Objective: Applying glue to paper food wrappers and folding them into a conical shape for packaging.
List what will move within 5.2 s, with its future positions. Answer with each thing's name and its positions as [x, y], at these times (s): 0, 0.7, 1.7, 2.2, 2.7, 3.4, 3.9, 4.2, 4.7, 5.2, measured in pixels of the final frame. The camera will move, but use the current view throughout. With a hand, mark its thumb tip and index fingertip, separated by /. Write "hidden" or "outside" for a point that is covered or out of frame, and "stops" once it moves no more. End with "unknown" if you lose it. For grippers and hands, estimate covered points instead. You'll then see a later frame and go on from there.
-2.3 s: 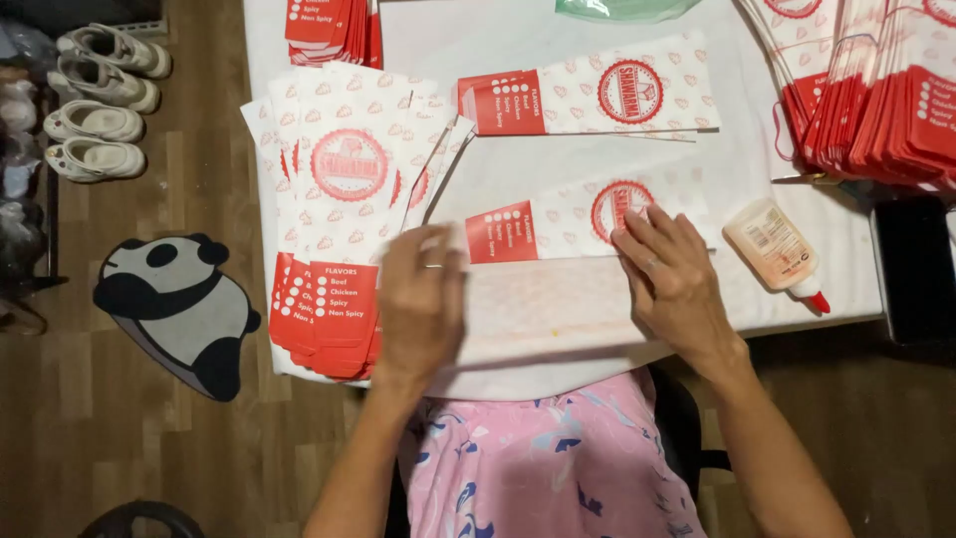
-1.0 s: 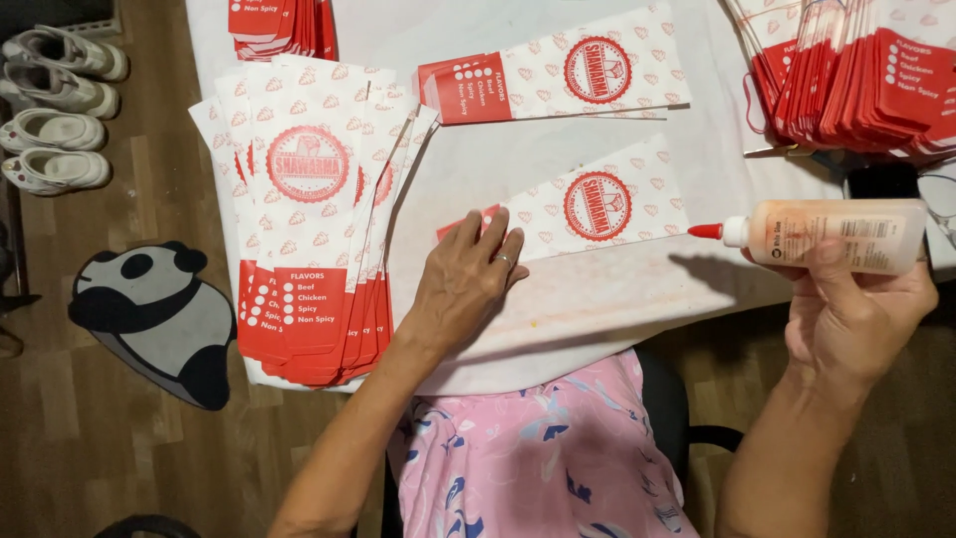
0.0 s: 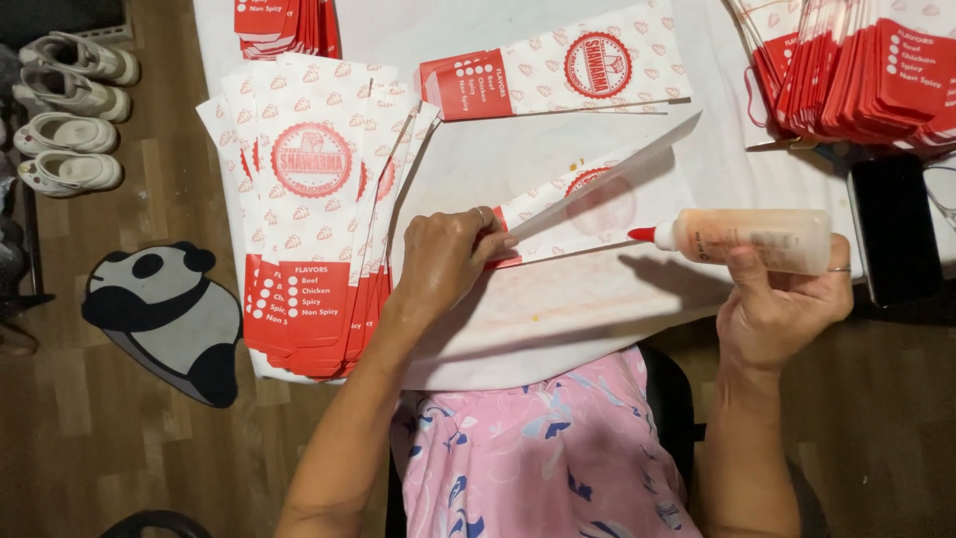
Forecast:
glue bottle with red nozzle: [739, 239] [779, 225] [599, 241] [512, 256] [656, 239] [603, 279] [699, 258] [623, 273] [672, 235] [723, 153]
red and white shawarma wrapper: [568, 214] [569, 203] [566, 198] [564, 193] [563, 194] [565, 213] [565, 212] [568, 211] [563, 215] [561, 214]
left hand: [515, 237]/[490, 243] [504, 224]/[491, 233] [491, 212]/[485, 222] [487, 210]/[487, 219] [487, 211]/[480, 231] [521, 262]/[517, 253] [522, 273]/[518, 255] [519, 285]/[517, 253] [505, 280]/[496, 263] [503, 262]/[496, 223]
right hand: [741, 246]/[786, 249] [775, 218]/[814, 236] [600, 247]/[631, 241] [511, 265]/[539, 253] [648, 235]/[679, 246] [628, 263]/[601, 233] [740, 240]/[715, 213] [647, 245]/[617, 223] [715, 205]/[677, 178] [753, 127]/[738, 109]

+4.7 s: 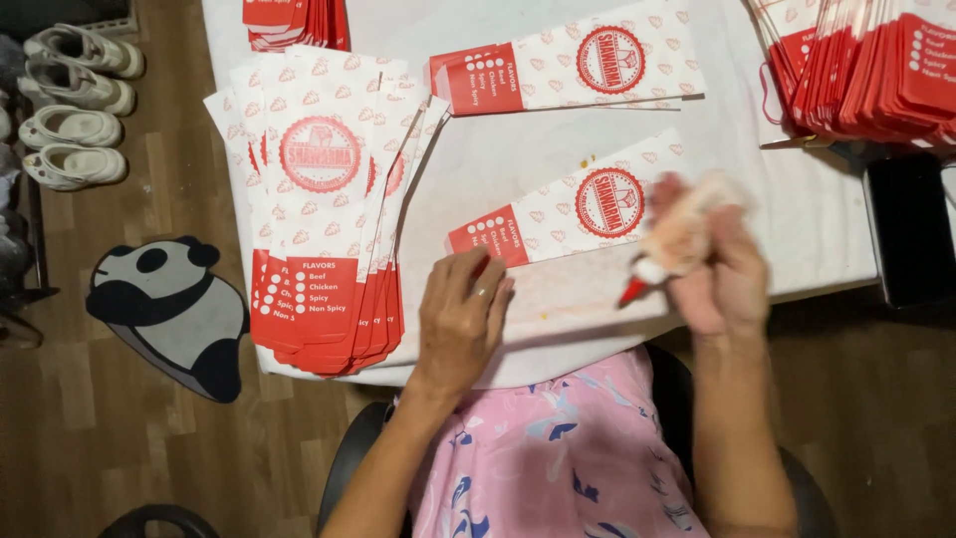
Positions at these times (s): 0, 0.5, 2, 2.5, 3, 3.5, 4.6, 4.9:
glue bottle with red nozzle: [684, 236] [737, 153] [794, 171] [792, 197] [813, 224] [770, 219] [646, 236] [574, 255]
red and white shawarma wrapper: [574, 215] [572, 215] [328, 216] stops
red and white shawarma wrapper: [569, 67] [569, 67] [571, 211] [573, 217] [569, 216] [574, 218] [571, 198] [569, 192]
left hand: [514, 280]/[505, 263] [512, 262]/[506, 222] [512, 264]/[514, 238] [543, 267]/[531, 263] [524, 251]/[515, 259] [511, 238]/[510, 240] [490, 223]/[493, 229] [487, 218]/[493, 225]
right hand: [729, 206]/[689, 178] [769, 127]/[753, 109] [791, 210]/[812, 173] [786, 213]/[841, 187] [791, 224]/[829, 215] [743, 214]/[789, 205] [617, 251]/[645, 239] [557, 266]/[584, 252]

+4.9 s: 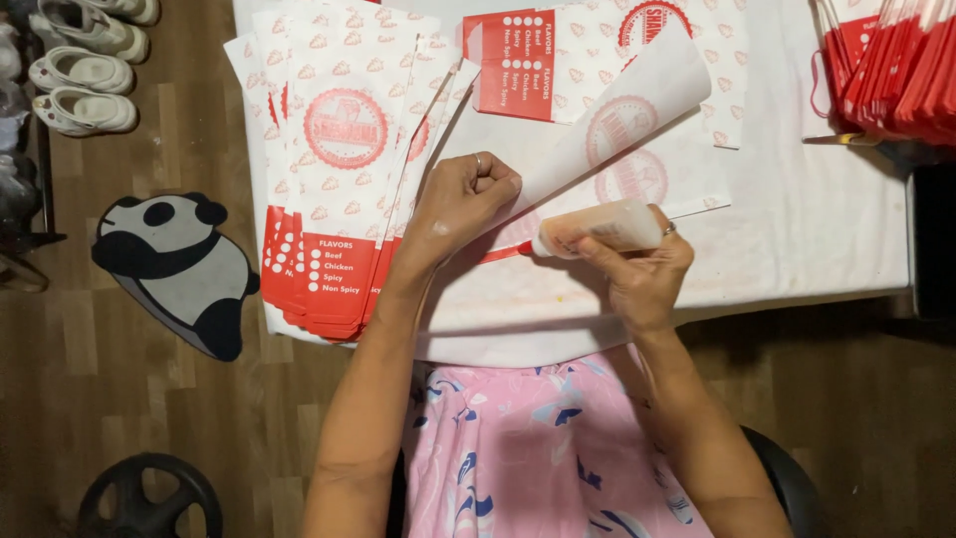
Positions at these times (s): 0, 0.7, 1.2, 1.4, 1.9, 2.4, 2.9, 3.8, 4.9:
glue bottle with red nozzle: [597, 230] [719, 216] [745, 221] [808, 219] [829, 218] stops
red and white shawarma wrapper: [595, 167] [598, 171] [593, 191] [593, 192] [587, 189] [587, 188] [580, 186] [575, 189] [583, 238]
left hand: [510, 185]/[515, 193] [515, 192]/[511, 209] [542, 236]/[544, 240] [540, 234]/[545, 233] [534, 229]/[538, 226] [538, 230]/[545, 218] [570, 231]/[556, 228] [523, 214]/[530, 168] [577, 338]/[576, 252]
right hand: [577, 242]/[606, 229] [701, 218]/[733, 217] [745, 218]/[758, 201] [809, 202]/[825, 185] [660, 220]/[658, 219] [645, 233]/[647, 212] [583, 219]/[610, 223] [587, 226]/[598, 146] [698, 213]/[731, 160]

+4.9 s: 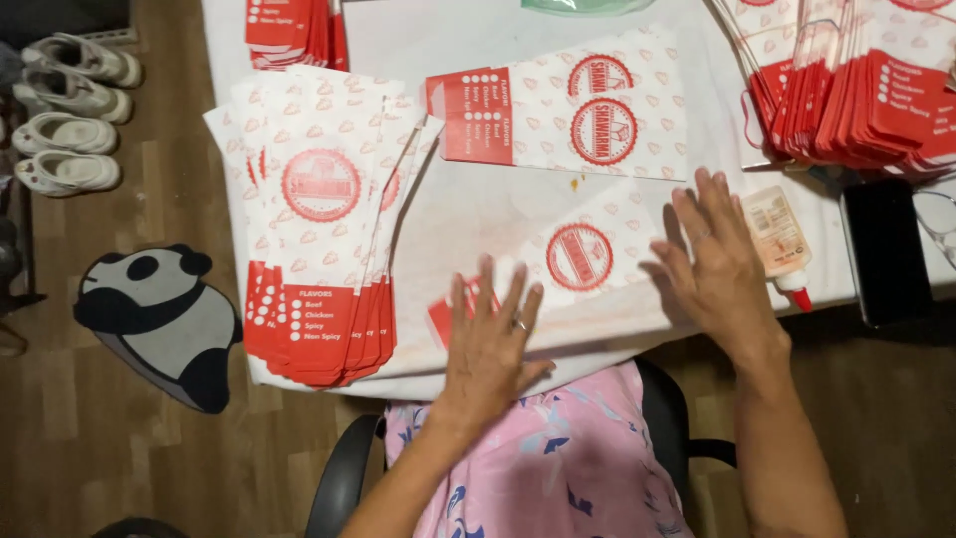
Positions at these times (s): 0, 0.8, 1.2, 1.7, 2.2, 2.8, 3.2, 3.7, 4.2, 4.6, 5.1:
glue bottle with red nozzle: [777, 239] [777, 239] [777, 239] [782, 246] [787, 253] [794, 279] [739, 267] [759, 268] [774, 264] [660, 270] [538, 281]
red and white shawarma wrapper: [550, 272] [319, 222] [320, 231] stops
red and white shawarma wrapper: [565, 133] [573, 168] [574, 183] [580, 182] [570, 244] [565, 239] [565, 239] [568, 239] [570, 239] [570, 226] [561, 216]
left hand: [553, 367]/[544, 286] [330, 253]/[300, 230] [449, 252]/[440, 233] [546, 234]/[542, 197] [529, 285]/[517, 275] [525, 275]/[507, 276] [508, 264]/[505, 275] [505, 262]/[505, 275] [507, 261]/[507, 273] [493, 235]/[486, 250] [487, 231]/[490, 236]
right hand: [652, 243]/[677, 194] [653, 206]/[656, 182] [642, 169]/[651, 119] [720, 166]/[739, 131] [765, 250]/[798, 227] [788, 278]/[847, 273] [733, 268]/[792, 265] [750, 258]/[798, 282] [771, 256]/[822, 270] [658, 266]/[698, 271] [539, 287]/[572, 276]

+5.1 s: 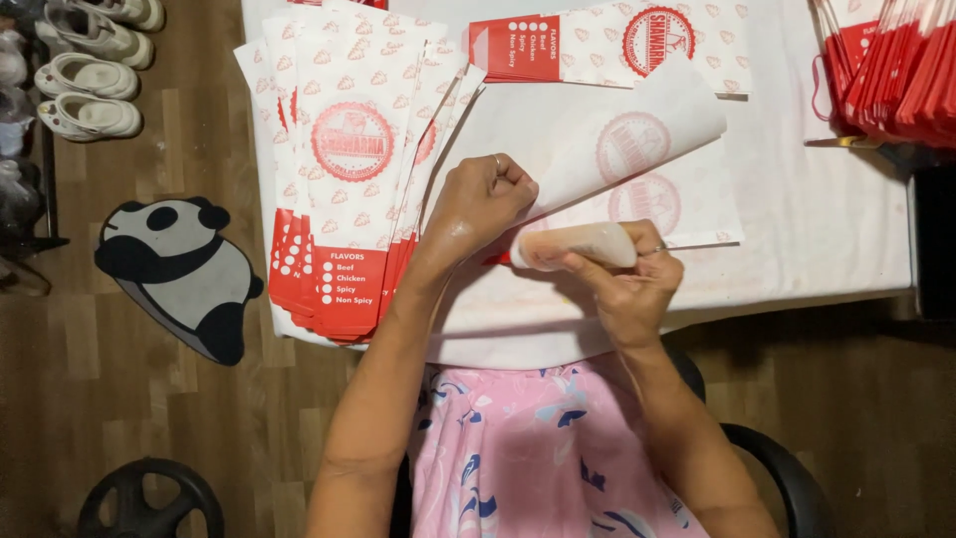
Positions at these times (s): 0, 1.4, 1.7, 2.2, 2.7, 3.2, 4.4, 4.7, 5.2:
glue bottle with red nozzle: [574, 248] [824, 218] stops
red and white shawarma wrapper: [605, 179] [607, 205] [606, 206] [607, 206] [606, 208] [604, 209] [605, 210] [600, 210] [622, 323]
left hand: [524, 192]/[527, 197] [556, 240]/[551, 239] [555, 240]/[551, 240] [557, 246]/[554, 239] [555, 252]/[555, 237] [571, 203]/[570, 177] [556, 236]/[547, 186] [550, 236]/[547, 183] [553, 314]/[584, 299]
right hand: [575, 254]/[612, 245] [683, 246]/[682, 247] [685, 243]/[681, 250] [674, 250]/[674, 244] [651, 255]/[660, 247] [629, 246]/[651, 169] [646, 246]/[729, 155] [616, 317]/[674, 226] [738, 169]/[754, 131]

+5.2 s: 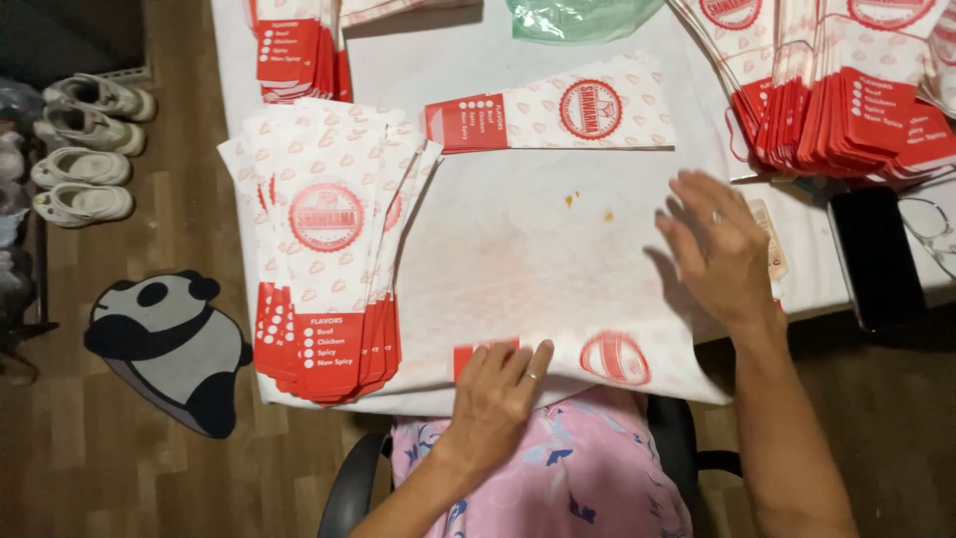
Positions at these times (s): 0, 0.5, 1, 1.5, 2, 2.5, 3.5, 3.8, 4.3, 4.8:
glue bottle with red nozzle: [768, 247] [768, 247] [744, 231] [786, 253] [791, 275] [770, 272] [789, 265] [749, 264] [607, 273] [523, 275]
red and white shawarma wrapper: [586, 362] [316, 243] stops
red and white shawarma wrapper: [553, 114] [562, 128] [561, 242] [564, 247] [566, 239] [568, 242] [573, 242] [574, 239] [568, 224] [566, 218]
left hand: [519, 359]/[546, 343] [312, 294]/[256, 268] [517, 291]/[510, 266] [518, 281]/[513, 274] [516, 269]/[496, 277] [500, 262]/[495, 279] [501, 256]/[498, 273] [499, 252]/[492, 270] [491, 244]/[489, 254] [487, 239]/[489, 247]
right hand: [667, 215]/[673, 184] [664, 160]/[638, 146] [724, 249]/[721, 226] [777, 271]/[791, 252] [774, 275]/[829, 268] [767, 276]/[812, 259] [773, 256]/[818, 269] [739, 257]/[777, 264] [601, 280]/[631, 275] [515, 286]/[539, 272]

